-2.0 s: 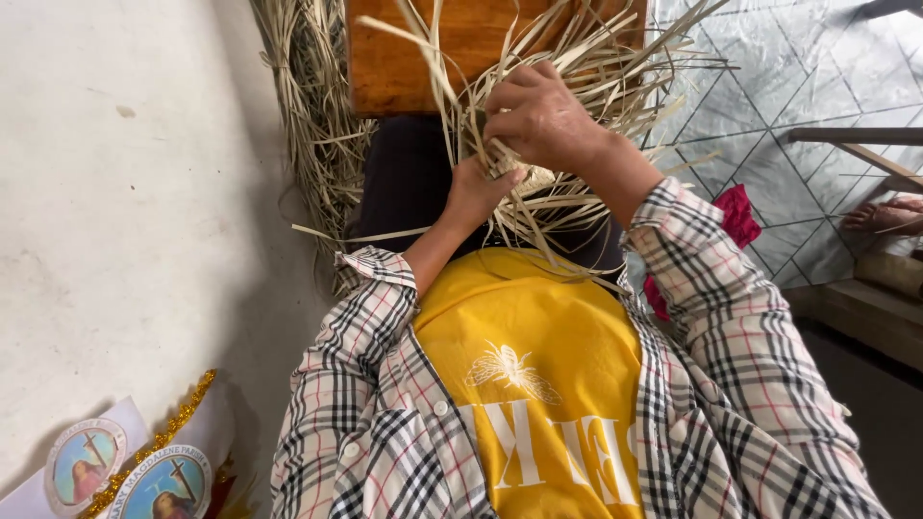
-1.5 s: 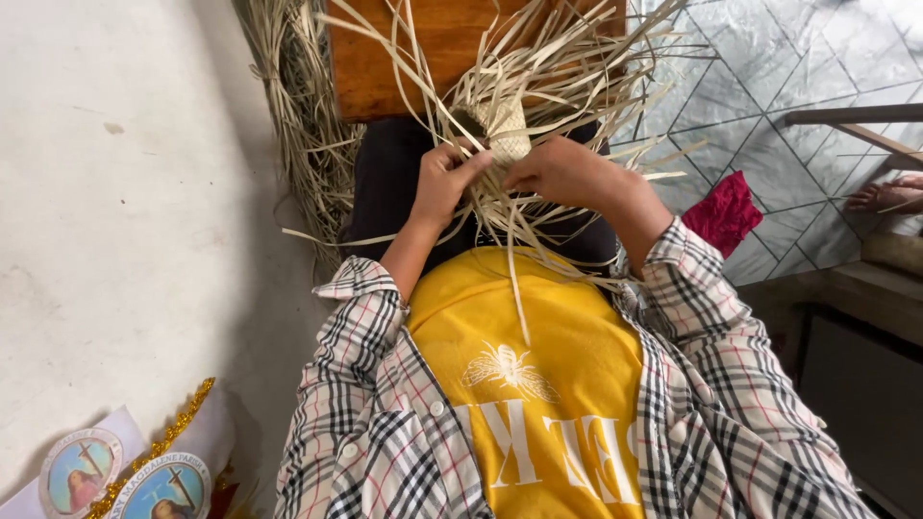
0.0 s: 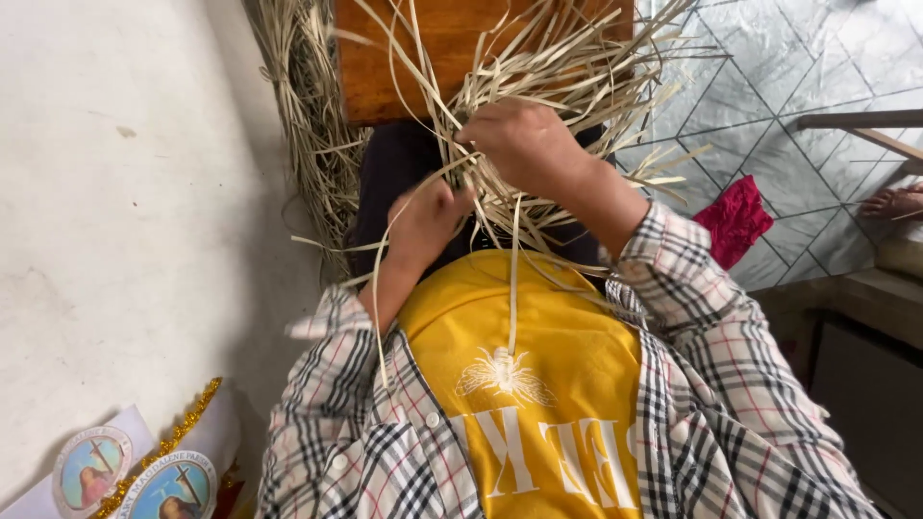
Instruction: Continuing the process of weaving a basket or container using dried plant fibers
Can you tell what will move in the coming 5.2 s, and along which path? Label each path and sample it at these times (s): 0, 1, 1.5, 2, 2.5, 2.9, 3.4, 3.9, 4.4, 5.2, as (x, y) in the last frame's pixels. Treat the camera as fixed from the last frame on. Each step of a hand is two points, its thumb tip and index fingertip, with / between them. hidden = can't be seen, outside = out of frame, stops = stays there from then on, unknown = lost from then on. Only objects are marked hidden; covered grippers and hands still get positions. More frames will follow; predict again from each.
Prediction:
left hand: (474, 196)/(450, 207) (368, 173)/(367, 144) (458, 165)/(453, 167) (469, 176)/(467, 175) (465, 182)/(465, 181) (461, 180)/(464, 177) (466, 173)/(467, 169) (475, 179)/(471, 195) (475, 163)/(468, 185) (485, 143)/(475, 163)
right hand: (474, 136)/(455, 144) (475, 131)/(476, 128) (476, 127)/(444, 97) (496, 156)/(489, 155) (488, 162)/(484, 157) (464, 139)/(464, 121) (466, 140)/(435, 142) (410, 69)/(410, 75) (470, 124)/(451, 101) (498, 134)/(482, 87)

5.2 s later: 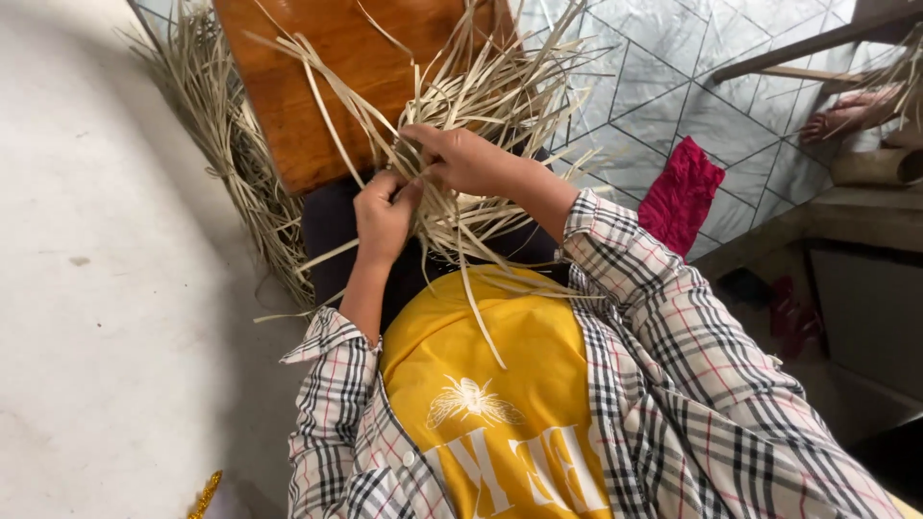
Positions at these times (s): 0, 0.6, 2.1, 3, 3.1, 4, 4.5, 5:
left hand: (417, 180)/(414, 201) (405, 206)/(415, 216) (417, 215)/(415, 226) (407, 208)/(405, 228) (409, 205)/(403, 237) (424, 212)/(417, 222) (430, 210)/(430, 216) (419, 203)/(420, 220)
right hand: (428, 169)/(402, 130) (425, 188)/(412, 159) (395, 191)/(408, 193) (441, 228)/(456, 225) (435, 222)/(456, 223) (418, 190)/(416, 192) (406, 178)/(413, 181) (452, 206)/(466, 200)

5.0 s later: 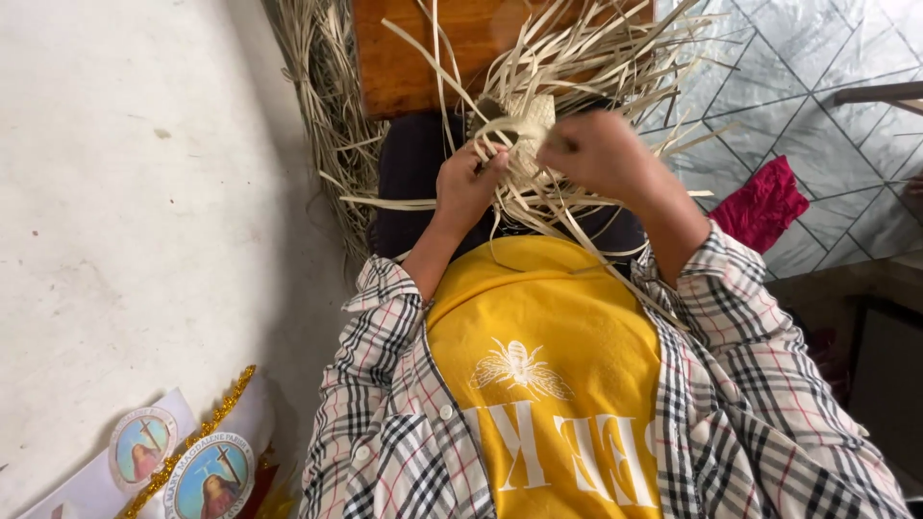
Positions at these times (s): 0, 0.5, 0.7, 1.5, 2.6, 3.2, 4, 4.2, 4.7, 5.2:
left hand: (504, 154)/(498, 172) (498, 147)/(507, 156) (493, 151)/(499, 144) (518, 163)/(511, 152) (505, 149)/(506, 140) (505, 158)/(505, 152) (506, 150)/(499, 143) (509, 145)/(506, 146) (426, 102)/(488, 124) (504, 175)/(498, 169)
right hand: (538, 164)/(552, 161) (516, 144)/(517, 164) (500, 134)/(503, 149) (506, 117)/(518, 131) (518, 160)/(532, 165) (520, 154)/(516, 124) (534, 168)/(534, 163) (723, 60)/(583, 125) (526, 199)/(526, 209) (488, 140)/(491, 142)

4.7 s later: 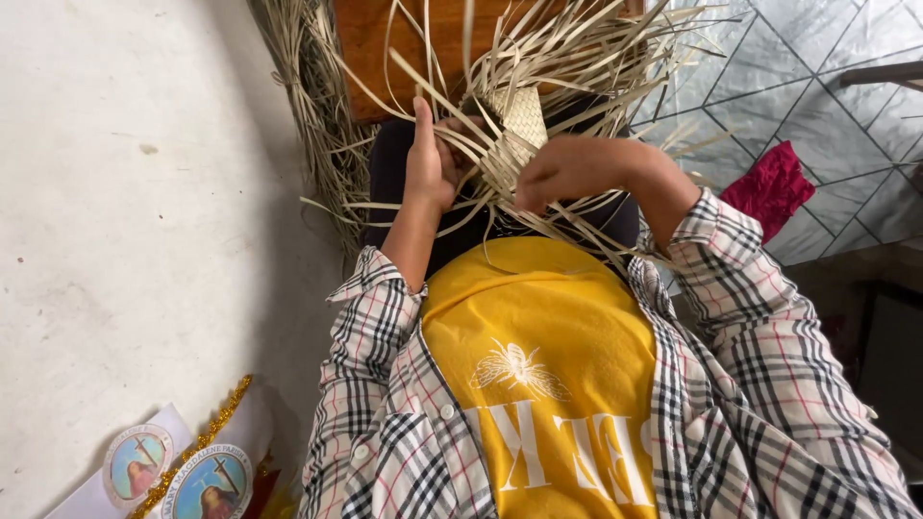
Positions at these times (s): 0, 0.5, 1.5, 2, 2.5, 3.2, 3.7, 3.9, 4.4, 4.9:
partly woven straw basket: (511, 130) (508, 136) (510, 156) (510, 152) (515, 152) (508, 118) (512, 127) (515, 123) stops
left hand: (415, 104)/(478, 123) (496, 174)/(490, 167) (511, 186)/(499, 169) (511, 186)/(500, 177) (514, 188)/(498, 180) (490, 133)/(484, 144) (507, 136)/(497, 130) (500, 133)/(495, 130) (516, 130)/(509, 126) (470, 148)/(485, 156)
right hand: (517, 197)/(519, 206) (478, 139)/(482, 142) (485, 127)/(482, 116) (478, 134)/(474, 140) (457, 107)/(459, 109) (522, 189)/(510, 190) (519, 171)/(527, 168) (523, 172)/(527, 168) (518, 99)/(532, 107) (428, 229)/(453, 232)

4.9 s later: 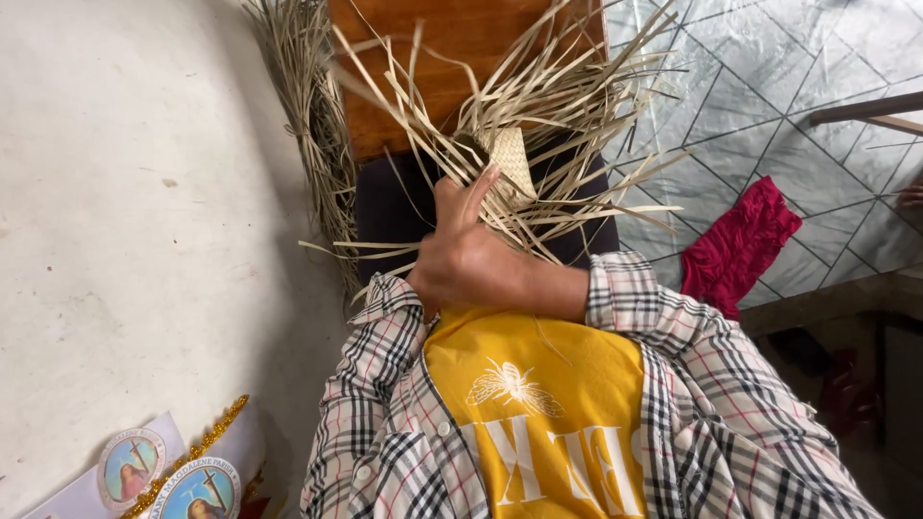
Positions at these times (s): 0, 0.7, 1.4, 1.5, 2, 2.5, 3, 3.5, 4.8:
partly woven straw basket: (502, 167) (490, 173) (487, 188) (489, 191) (489, 191) (488, 190) (464, 184) stops
left hand: (458, 193)/(473, 200) (464, 177)/(457, 165) (444, 204)/(441, 204) (445, 210)/(443, 211) (448, 221)/(452, 227) (455, 215)/(453, 218) (379, 242)/(382, 240) (369, 419)/(370, 421) (353, 268)/(334, 271)
right hand: (420, 265)/(443, 268) (501, 174)/(503, 173) (478, 172)/(457, 162) (479, 181)/(466, 171) (476, 187)/(471, 190) (478, 185)/(472, 182) (487, 166)/(451, 133) (534, 187)/(515, 165) (535, 228)/(518, 205)

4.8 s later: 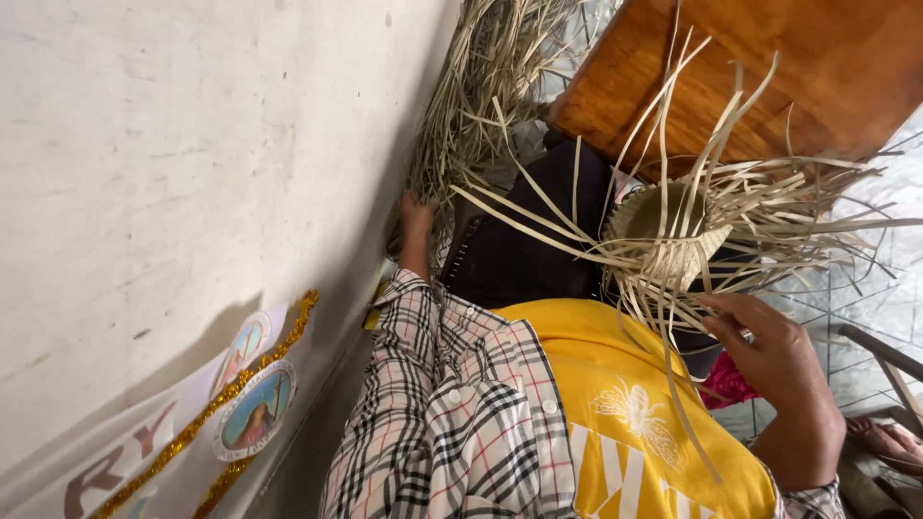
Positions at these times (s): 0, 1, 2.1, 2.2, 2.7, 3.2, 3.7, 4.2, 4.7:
tied bundle of dried leaf strips: (454, 101) (454, 101) (454, 101) (454, 101) outside outside hidden (545, 103) (840, 141)
left hand: (433, 201)/(409, 189) (394, 315)/(394, 315) (448, 90)/(450, 61) (450, 67)/(444, 44) (480, 51)/(471, 56) (499, 17)/(489, 6) (480, 40)/outside outside outside
right hand: (708, 328)/(705, 296) (726, 287)/(720, 265) (717, 140)/(804, 44) (716, 139)/(810, 39) (710, 142)/(811, 26) (717, 132)/(831, 4) (706, 145)/(789, 30) (761, 126)/(773, 93) (630, 163)/(634, 135)

